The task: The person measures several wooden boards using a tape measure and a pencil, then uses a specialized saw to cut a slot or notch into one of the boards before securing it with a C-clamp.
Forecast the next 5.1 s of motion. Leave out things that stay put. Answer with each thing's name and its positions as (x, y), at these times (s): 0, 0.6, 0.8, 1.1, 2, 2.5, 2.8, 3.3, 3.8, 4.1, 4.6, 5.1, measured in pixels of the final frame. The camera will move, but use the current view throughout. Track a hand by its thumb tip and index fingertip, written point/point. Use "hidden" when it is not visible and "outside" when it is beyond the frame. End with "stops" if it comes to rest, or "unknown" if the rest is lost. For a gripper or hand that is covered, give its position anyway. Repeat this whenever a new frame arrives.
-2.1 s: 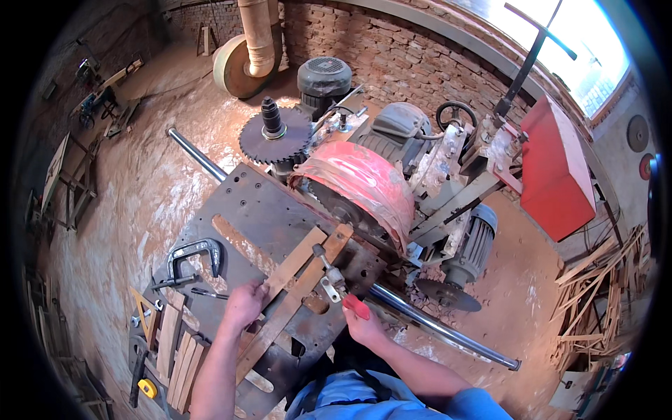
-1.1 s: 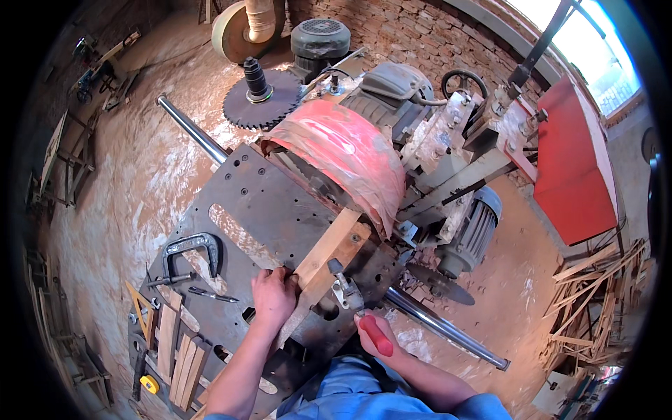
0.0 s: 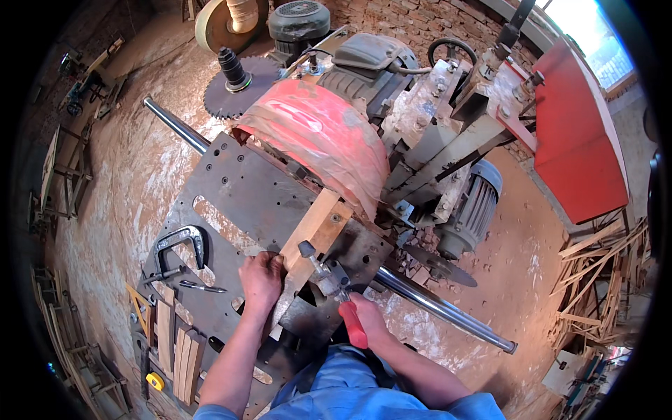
short light wooden board: (310, 229) (308, 228) (307, 228) (306, 229) (283, 254) (294, 250) (293, 249) (296, 248) (295, 247) (286, 248) stops
reddish wooden strip: hidden hidden hidden hidden (232, 349) (236, 351) (237, 354) (243, 347) (242, 348) (239, 353) (249, 342) (228, 363)
dark metal C-clamp: (178, 243) (178, 243) (178, 243) (178, 243) (178, 243) (178, 243) (178, 243) (178, 243) (178, 243) (178, 243) (177, 243) (190, 320)
slotted metal sliding saw table: (252, 257) (250, 256) (250, 256) (250, 256) (225, 286) stops
left hand: (279, 257)/(274, 258) (278, 256)/(275, 258) (276, 256)/(273, 257) (276, 256)/(273, 256) (225, 353)/(213, 340) (232, 367)/(224, 357) (222, 384)/(215, 371) (221, 382)/(215, 371) (223, 380)/(218, 370) (228, 377)/(223, 371) (258, 372)/(232, 349) (257, 391)/(233, 361)
right hand: (344, 301)/(346, 306) (341, 300)/(345, 305) (340, 300)/(344, 304) (340, 300)/(343, 304) (279, 324)/(278, 309) (271, 276)/(273, 271) (272, 276)/(273, 272) (270, 277)/(272, 273) (270, 278)/(273, 274) (247, 275)/(243, 261) (193, 235)/(189, 221) (190, 328)/(191, 317)

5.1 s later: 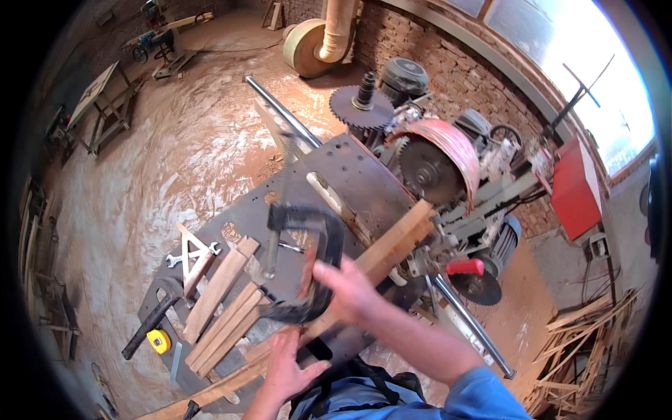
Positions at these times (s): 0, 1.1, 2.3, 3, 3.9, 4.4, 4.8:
short light wooden board: (394, 236) (394, 236) (394, 236) (394, 236) (394, 236) (403, 224) (396, 227)
reddish wooden strip: (299, 330) (311, 313) stops
dark metal C-clamp: (318, 260) (296, 350) (300, 352) (312, 356) (316, 354) (337, 335) (337, 335)
slotted metal sliding saw table: (299, 262) (299, 262) (299, 262) (299, 262) (299, 262) (312, 256) (305, 256)
left hand: (326, 362)/(305, 328) (300, 352)/(304, 349) (297, 344)/(302, 344) (297, 342)/(302, 342) (280, 361)/(272, 362) (387, 268)/(380, 233) (386, 267)/(377, 235)
right hand: (311, 269)/(308, 261) (327, 359)/(319, 357) (362, 381)/(373, 366) (355, 380)/(374, 356) (359, 386)/(357, 370) (421, 317)/(418, 319) (406, 294)/(405, 300)

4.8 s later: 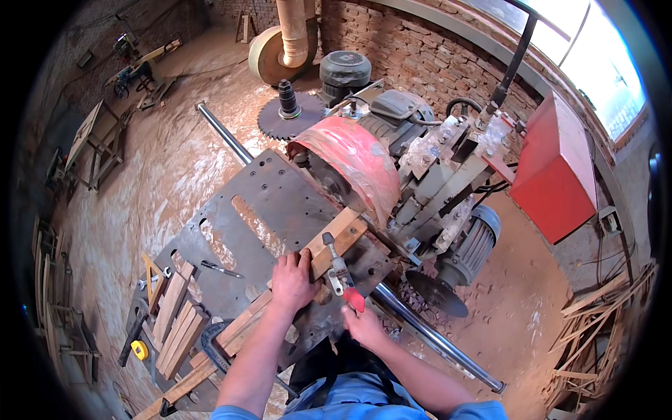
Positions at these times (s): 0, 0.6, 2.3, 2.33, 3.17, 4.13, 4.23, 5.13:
short light wooden board: (319, 241) (332, 248) (275, 204) (274, 203) (267, 181) hidden hidden (268, 180)
slotted metal sliding saw table: (252, 273) (261, 280) (219, 235) (215, 232) (172, 159) (259, 138) stops
left hand: (318, 283)/(304, 250) (327, 291)/(313, 260) (260, 228)/(251, 223) (261, 225)/(252, 220) (251, 192)/(252, 193) (256, 198)/(249, 195) (244, 179)/(249, 183) (262, 211)/(253, 186)
right hand: (344, 310)/(349, 315) (357, 319)/(360, 323) (316, 275)/(324, 283) (314, 273)/(322, 281) (282, 239)/(290, 243) (585, 214)/(583, 208) (576, 186)/(572, 179) (559, 281)/(547, 289)

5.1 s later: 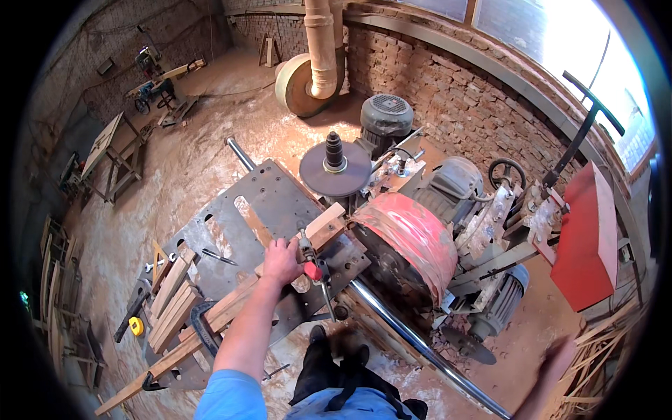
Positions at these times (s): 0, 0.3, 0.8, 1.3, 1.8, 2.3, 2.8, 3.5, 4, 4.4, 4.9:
short light wooden board: (309, 233) (314, 229) (314, 229) (310, 225) (312, 232) (300, 234) (225, 294) (181, 313) (193, 337) (178, 351) (195, 369)
yellow tape measure: (136, 325) (136, 325) (136, 325) (136, 325) (136, 325) (136, 325) (136, 325) (143, 319) (130, 336) (179, 369) (211, 414)
slotted metal sliding saw table: (247, 262) (247, 262) (250, 262) (248, 260) (241, 263) (246, 273) (229, 277) stops
left hand: (303, 265)/(294, 239) (305, 266)/(297, 240) (304, 270)/(297, 245) (302, 264)/(295, 236) (313, 262)/(304, 237) (296, 240)/(288, 242) (234, 333)/(227, 317) (150, 320)/(139, 322) (120, 334)/(126, 325) (178, 374)/(178, 350) (212, 401)/(220, 406)
right hand: (573, 334)/(562, 342) (359, 350)/(370, 338) (320, 293)/(326, 299) (317, 285)/(322, 293) (332, 290)/(334, 295) (340, 288)/(342, 297) (255, 330)/(258, 308) (184, 338)/(190, 327) (191, 349)/(196, 337) (175, 358)/(180, 356) (192, 373)/(197, 373)

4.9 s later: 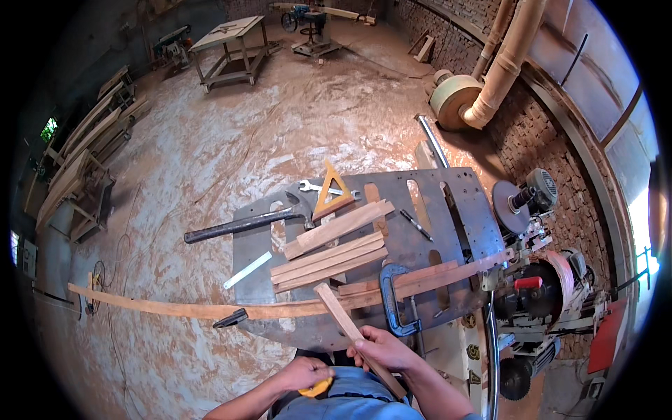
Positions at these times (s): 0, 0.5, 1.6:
short light wooden board: (356, 338) (334, 338) (363, 323)
yellow tape measure: (315, 385) (322, 351) (273, 321)
left hand: (335, 373)/(331, 378) (331, 355)/(325, 333) (298, 287)/(302, 288)
right hand: (354, 343)/(351, 342) (331, 348)/(328, 344) (357, 332)/(353, 322)

